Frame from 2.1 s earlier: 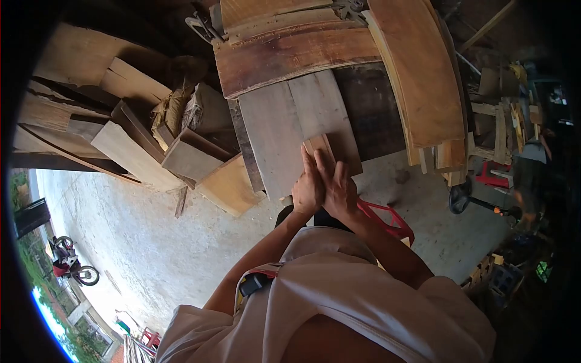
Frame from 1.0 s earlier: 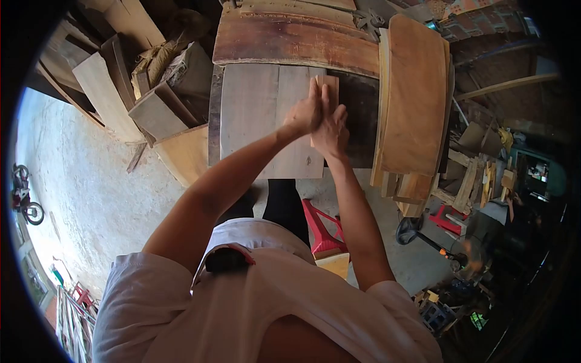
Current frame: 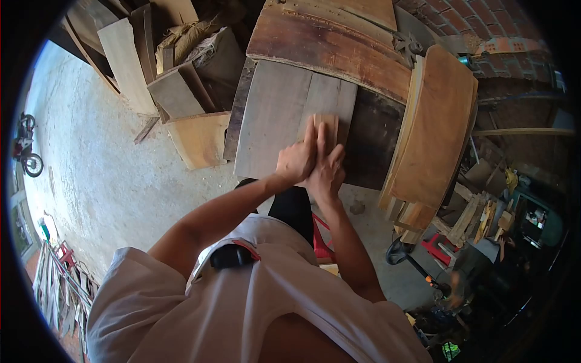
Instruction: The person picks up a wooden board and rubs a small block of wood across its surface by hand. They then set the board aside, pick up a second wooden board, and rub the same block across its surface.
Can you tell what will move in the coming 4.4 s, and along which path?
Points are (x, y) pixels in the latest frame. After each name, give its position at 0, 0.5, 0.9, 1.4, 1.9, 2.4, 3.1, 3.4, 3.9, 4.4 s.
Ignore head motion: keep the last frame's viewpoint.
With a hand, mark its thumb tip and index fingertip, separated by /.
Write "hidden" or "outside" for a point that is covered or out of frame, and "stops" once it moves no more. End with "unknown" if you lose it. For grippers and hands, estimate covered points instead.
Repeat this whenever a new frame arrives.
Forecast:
small wooden block: (323, 138) (297, 153) (302, 111) (277, 83) (253, 100) (272, 147) (313, 132) (331, 122) (358, 110) (375, 153)
left hand: (317, 147)/(305, 116) (292, 160)/(279, 128) (293, 116)/(282, 88) (274, 82)/(265, 62) (251, 106)/(239, 82) (267, 155)/(253, 125) (308, 139)/(297, 108) (326, 126)/(316, 99) (356, 110)/(347, 85) (239, 168)/(227, 154)
right hand: (312, 155)/(324, 125) (286, 167)/(297, 138) (285, 130)/(302, 98) (268, 100)/(281, 71) (247, 122)/(254, 88) (262, 165)/(271, 133) (299, 151)/(315, 120) (316, 138)/(333, 110) (341, 123)/(364, 98) (305, 183)/(320, 158)

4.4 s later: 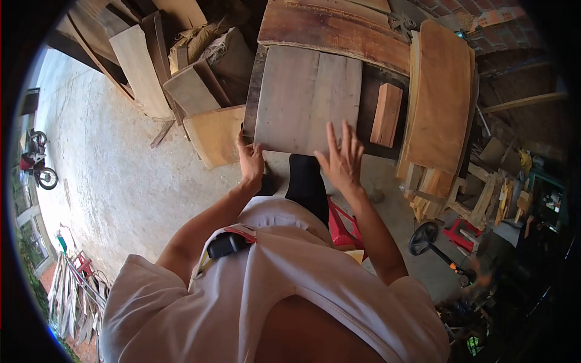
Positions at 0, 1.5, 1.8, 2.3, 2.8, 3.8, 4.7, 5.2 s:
small wooden block: (387, 114) (387, 114) (387, 109) (321, 131) (315, 111) (274, 70) (264, 76) (265, 61)
left hand: (258, 143)/(246, 132) (261, 147)/(266, 153) (258, 148)/(263, 157) (322, 129)/(304, 106) (309, 123)/(296, 95) (268, 84)/(259, 67) (258, 90)/(251, 72) (259, 71)/(252, 59)
right hand: (323, 149)/(335, 120) (334, 150)/(338, 149) (374, 118)/(396, 106) (309, 149)/(325, 123) (309, 131)/(315, 102) (268, 92)/(269, 63) (256, 102)/(257, 70) (260, 86)/(258, 54)

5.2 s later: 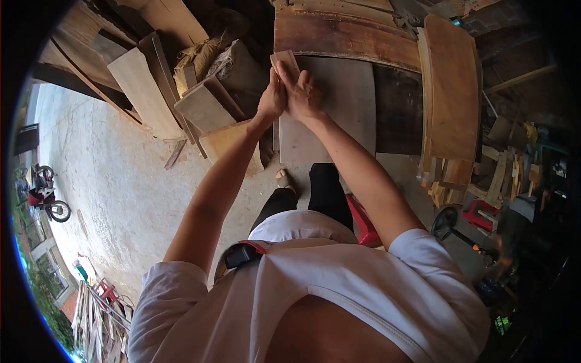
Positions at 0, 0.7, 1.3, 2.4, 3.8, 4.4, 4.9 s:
small wooden block: (288, 74) (326, 73) (340, 85) (371, 150) (401, 102) (400, 109) (400, 109)
square grey wooden board: (328, 107) (328, 107) (328, 107) (328, 107) (328, 107) (327, 108) (328, 126)
left hand: (283, 84)/(272, 72) (321, 83)/(305, 63) (334, 96)/(319, 75) (366, 155)/(355, 128) (339, 130)/(342, 111) (283, 146)/(272, 140) (284, 166)/(282, 162)
right hand: (286, 99)/(281, 68) (319, 94)/(323, 64) (332, 109)/(338, 74) (364, 164)/(374, 133) (392, 117)/(407, 96) (373, 148)/(365, 154) (372, 165)/(365, 169)

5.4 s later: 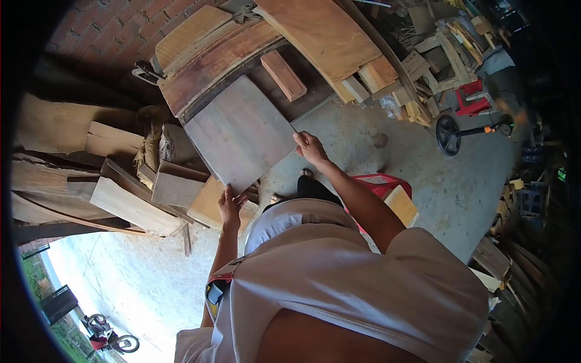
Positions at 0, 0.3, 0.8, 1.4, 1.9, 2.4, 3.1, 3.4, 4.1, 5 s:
left hand: (227, 186)/(234, 186) (224, 185)/(234, 187) (226, 178)/(230, 181) (230, 178)/(235, 174) (235, 172)/(241, 168) (229, 180)/(236, 181) (229, 188)/(233, 185) (227, 187)/(236, 187) (225, 190)/(236, 189) (219, 183)/(230, 181)
right hand: (294, 133)/(295, 141) (293, 134)/(295, 142) (295, 135)/(296, 138) (368, 181)/(370, 179) (439, 219)/(442, 219) (296, 127)/(297, 131) (433, 182)/(438, 185) (423, 180)/(424, 181) (288, 132)/(290, 136) (285, 129)/(288, 132)

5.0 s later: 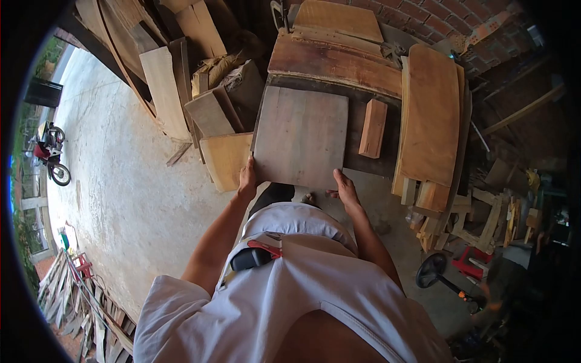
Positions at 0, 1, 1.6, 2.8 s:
square grey wooden board: (300, 136) (301, 135) (302, 134) (296, 110)
left hand: (250, 155)/(259, 159) (249, 165)/(261, 165) (250, 165)/(261, 168) (243, 123)/(252, 127)
right hand: (336, 169)/(335, 170) (335, 170)/(332, 170) (336, 171)/(329, 175) (347, 132)/(339, 141)

